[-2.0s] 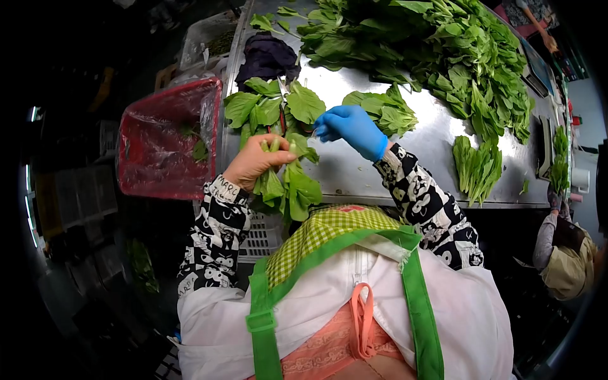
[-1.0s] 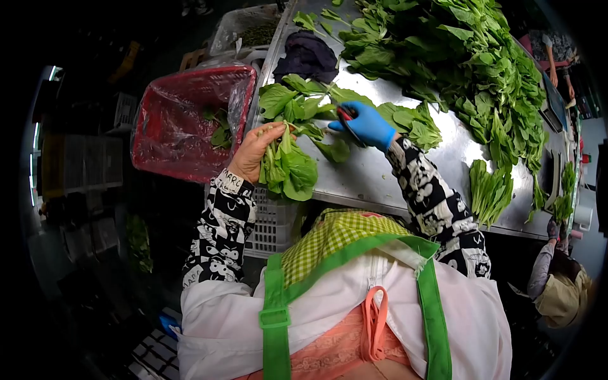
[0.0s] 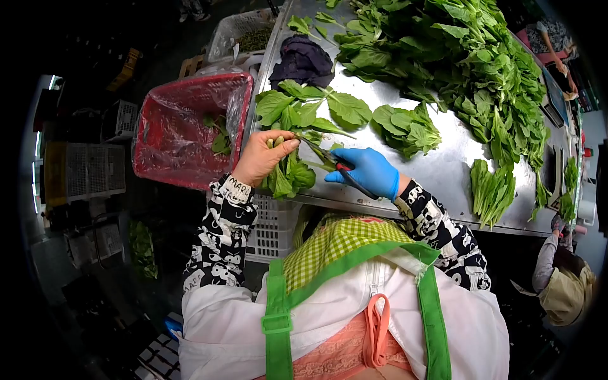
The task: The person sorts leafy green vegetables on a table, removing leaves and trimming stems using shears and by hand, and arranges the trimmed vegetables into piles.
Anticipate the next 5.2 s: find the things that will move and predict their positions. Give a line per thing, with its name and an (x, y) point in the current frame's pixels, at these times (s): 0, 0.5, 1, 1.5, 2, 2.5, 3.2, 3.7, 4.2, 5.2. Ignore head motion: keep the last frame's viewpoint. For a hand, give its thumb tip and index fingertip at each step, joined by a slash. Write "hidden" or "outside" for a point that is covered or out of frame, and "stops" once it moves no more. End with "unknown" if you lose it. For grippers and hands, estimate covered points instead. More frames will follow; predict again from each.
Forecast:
bunch of leafy greens: (287, 169) (290, 128) (263, 142) (316, 177) (343, 182) (384, 199) (416, 191) (389, 182) (370, 171) (349, 146)
red-handled shears: (336, 164) (331, 129) stops
small leafy green sprig: hidden hidden hidden hidden (424, 137) (414, 136) (394, 122) (377, 114) (359, 107) (359, 101)
left hand: (295, 143)/(297, 140) (253, 105)/(268, 102) (228, 109)/(242, 107) (333, 181)/(336, 166) (359, 164)/(356, 154) (379, 154)/(375, 154) (423, 146)/(413, 133) (395, 141)/(388, 130) (369, 129)/(366, 126) (358, 130)/(358, 118)
right hand: (329, 178)/(337, 162) (334, 142)/(339, 129) (343, 175)/(341, 167) (337, 178)/(344, 176) (440, 137)/(438, 133) (437, 135)/(436, 137) (420, 148)/(417, 144) (402, 128)/(394, 122) (382, 113)/(373, 118) (371, 124)/(366, 132)

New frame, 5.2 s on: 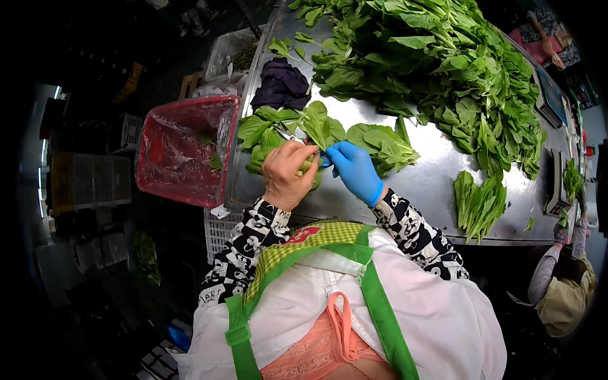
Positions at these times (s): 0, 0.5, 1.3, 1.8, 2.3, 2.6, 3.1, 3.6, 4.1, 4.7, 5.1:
bunch of leafy greens: (306, 173) (299, 175) (296, 175) (265, 179) (282, 184) (280, 187) (297, 192) (301, 182) (297, 182) (293, 169) (278, 168)
long pale green leafy sprig: hidden hidden hidden (382, 141) (384, 145) (385, 143) (337, 103) (286, 97) (268, 105) (252, 103) (241, 102)
left hand: (315, 157)/(312, 147) (310, 164)/(312, 159) (294, 160)/(295, 154) (249, 143)/(250, 137) (265, 145)/(271, 138) (260, 144)/(264, 151) (299, 152)/(298, 145) (301, 129)/(299, 135) (292, 127)/(300, 121) (284, 124)/(284, 122) (268, 119)/(270, 119)
right hand: (330, 149)/(328, 156) (323, 161)/(322, 168) (300, 155)/(295, 137) (396, 156)/(395, 147) (415, 157)/(417, 150) (413, 157)/(416, 156) (365, 143)/(375, 142) (316, 142)/(323, 138) (310, 142)/(312, 139) (301, 128)/(302, 131) (294, 131)/(303, 106)

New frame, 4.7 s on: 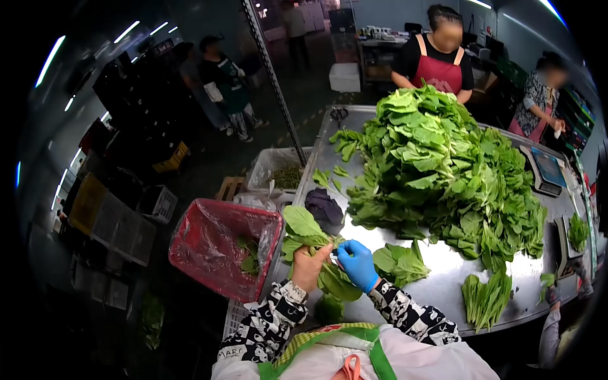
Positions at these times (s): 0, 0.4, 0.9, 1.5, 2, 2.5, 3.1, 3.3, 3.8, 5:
bunch of leafy greens: (333, 278) (320, 276) (326, 282) (270, 290) (288, 301) (305, 294) (310, 292) (309, 292) (309, 294) (318, 271)
long pale green leafy sprig: (306, 226) (298, 224) (317, 233) hidden hidden hidden hidden hidden hidden hidden
left hand: (330, 245)/(329, 244) (318, 240)/(318, 241) (326, 262)/(325, 249) (293, 271)/(289, 267) (306, 282)/(298, 276) (314, 266)/(312, 260) (327, 276)/(323, 255) (325, 273)/(322, 250) (324, 277)/(321, 253) (319, 249)/(317, 240)
right hand: (340, 249)/(340, 251) (333, 251)/(341, 232) (338, 247)/(338, 247) (338, 282)/(336, 277) (333, 280)/(327, 281) (328, 278)/(332, 276) (325, 266)/(333, 265) (321, 268)/(328, 265) (324, 269)/(320, 247) (314, 272)/(316, 243)

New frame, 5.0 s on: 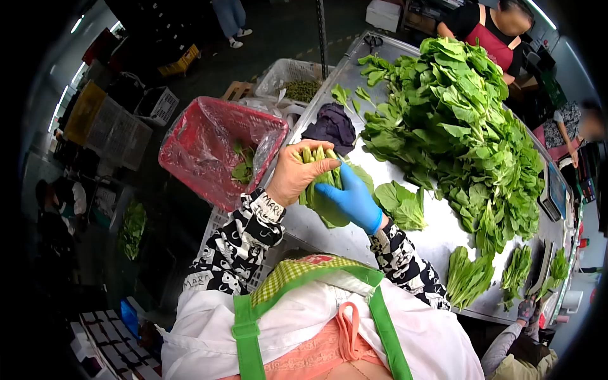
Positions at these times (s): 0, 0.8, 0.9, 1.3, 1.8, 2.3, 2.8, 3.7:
bunch of leafy greens: (324, 188) (330, 188) (330, 186) (326, 183) (326, 184) (334, 187) (369, 183) (472, 241)
left hand: (335, 162)/(333, 151) (326, 162)/(328, 153) (324, 159)/(325, 154) (324, 155)/(324, 139) (328, 166)/(328, 152) (347, 167)/(346, 148) (357, 158)/(357, 146) (409, 270)/(427, 264)
right hand: (319, 189)/(328, 156) (331, 185)/(331, 162) (333, 185)/(334, 161) (334, 184)/(340, 160) (333, 181)/(336, 154) (337, 178)/(342, 153) (389, 200)/(431, 180) (457, 253)/(459, 245)

